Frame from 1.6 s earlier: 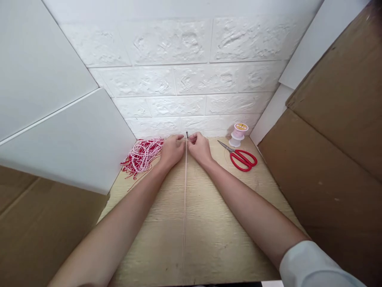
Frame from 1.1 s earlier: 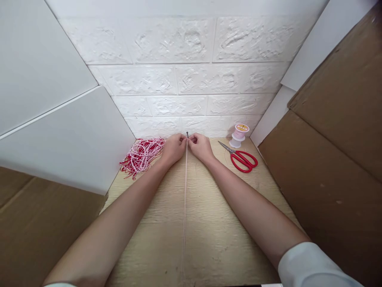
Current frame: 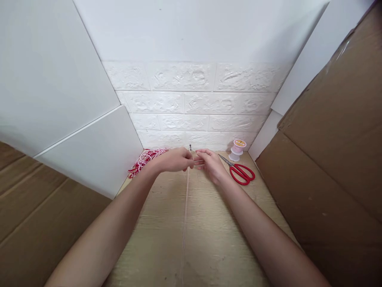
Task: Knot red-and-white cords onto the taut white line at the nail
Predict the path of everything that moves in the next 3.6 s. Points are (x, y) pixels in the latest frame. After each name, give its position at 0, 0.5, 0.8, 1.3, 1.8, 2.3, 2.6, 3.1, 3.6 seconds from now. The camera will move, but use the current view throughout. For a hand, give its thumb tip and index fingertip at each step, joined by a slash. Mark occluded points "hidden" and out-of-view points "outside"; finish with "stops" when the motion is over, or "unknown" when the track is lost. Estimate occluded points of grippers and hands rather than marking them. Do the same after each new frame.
thin pale pink cord: (195, 160) (199, 172) (196, 181) (210, 176) (210, 180) (198, 174) (194, 164) stops
left hand: (193, 165)/(191, 170) (201, 158)/(203, 168) (197, 162)/(194, 176) (190, 162)/(176, 175) (190, 165)/(178, 175) (188, 163)/(179, 173) (183, 162)/(178, 170) stops
right hand: (197, 154)/(197, 151) (204, 170)/(204, 162) (206, 170)/(206, 165) (230, 165)/(235, 171) (242, 158)/(246, 161) (222, 173)/(222, 168) (209, 173)/(199, 167) (203, 175)/(204, 173) (200, 176)/(202, 174)

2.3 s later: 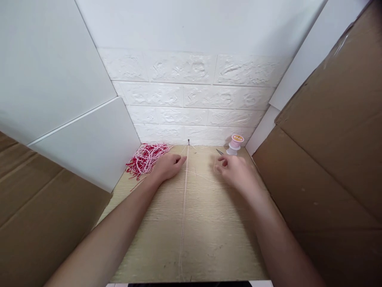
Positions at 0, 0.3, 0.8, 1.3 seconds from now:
thin pale pink cord: (196, 168) (192, 158) stops
right hand: (220, 167)/(220, 162) (207, 167)/(197, 161) (201, 169)/(202, 168) (198, 170)/(200, 169)

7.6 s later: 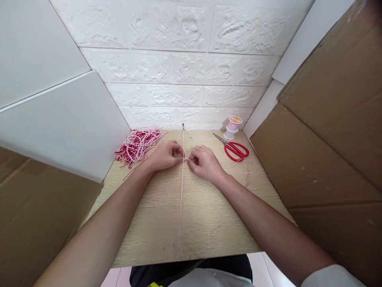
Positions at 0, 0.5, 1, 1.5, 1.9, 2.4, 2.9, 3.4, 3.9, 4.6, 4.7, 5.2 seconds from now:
thin pale pink cord: (185, 159) (180, 151) (174, 144) (176, 160) (182, 158) (181, 156) (169, 153) (165, 145) (165, 146) (179, 156) stops
left hand: (183, 159)/(183, 157) (173, 144)/(170, 145) (153, 132)/(149, 133) (178, 149)/(173, 152) (182, 156)/(179, 160) (180, 155)/(177, 158) (172, 144)/(168, 147) (153, 131)/(151, 136) (145, 129)/(140, 136) (181, 154)/(174, 161) (182, 155)/(175, 161) (182, 157)/(178, 161)

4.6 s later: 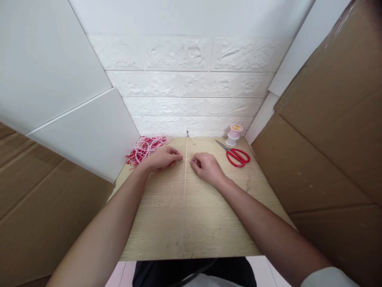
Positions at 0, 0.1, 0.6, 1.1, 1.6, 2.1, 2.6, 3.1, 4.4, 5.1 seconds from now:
thin pale pink cord: (184, 160) (185, 160) (186, 161) (172, 156) (164, 158) (178, 156) (186, 161) (186, 158) (185, 155) (186, 149)
left hand: (185, 159)/(179, 164) (186, 159)/(179, 165) (186, 161)/(183, 165) (172, 147)/(171, 151) (163, 138)/(164, 140) (176, 155)/(171, 161) (179, 163)/(176, 162) (176, 153)/(174, 155) (173, 156)/(173, 158) (167, 151)/(166, 148)
right hand: (192, 162)/(194, 165) (192, 163)/(194, 165) (192, 162)/(194, 165) (193, 162)/(195, 166) (193, 162)/(193, 163) (196, 163)/(194, 157) (206, 160)/(206, 159) (206, 156)/(205, 151) (199, 158)/(198, 160) (210, 153)/(211, 150)

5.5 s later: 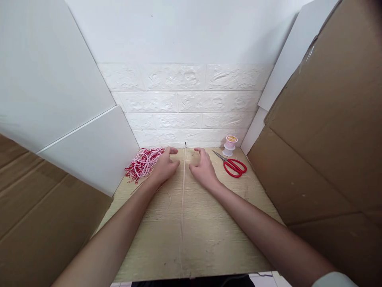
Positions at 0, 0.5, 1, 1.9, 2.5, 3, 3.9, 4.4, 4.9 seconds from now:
thin pale pink cord: (184, 160) (185, 159) (185, 152) (185, 149) stops
left hand: (177, 162)/(177, 153) (180, 159)/(181, 160) (169, 153)/(170, 154) (179, 147)/(181, 149) (183, 150)/(185, 149) (181, 150)/(182, 152) stops
right hand: (193, 165)/(195, 150) (191, 159)/(190, 161) (201, 152)/(199, 153) (190, 146)/(186, 148) (189, 151)/(186, 150) (191, 150)/(189, 150) (188, 149)/(188, 151) (190, 149)/(190, 151) (191, 149)/(191, 150)

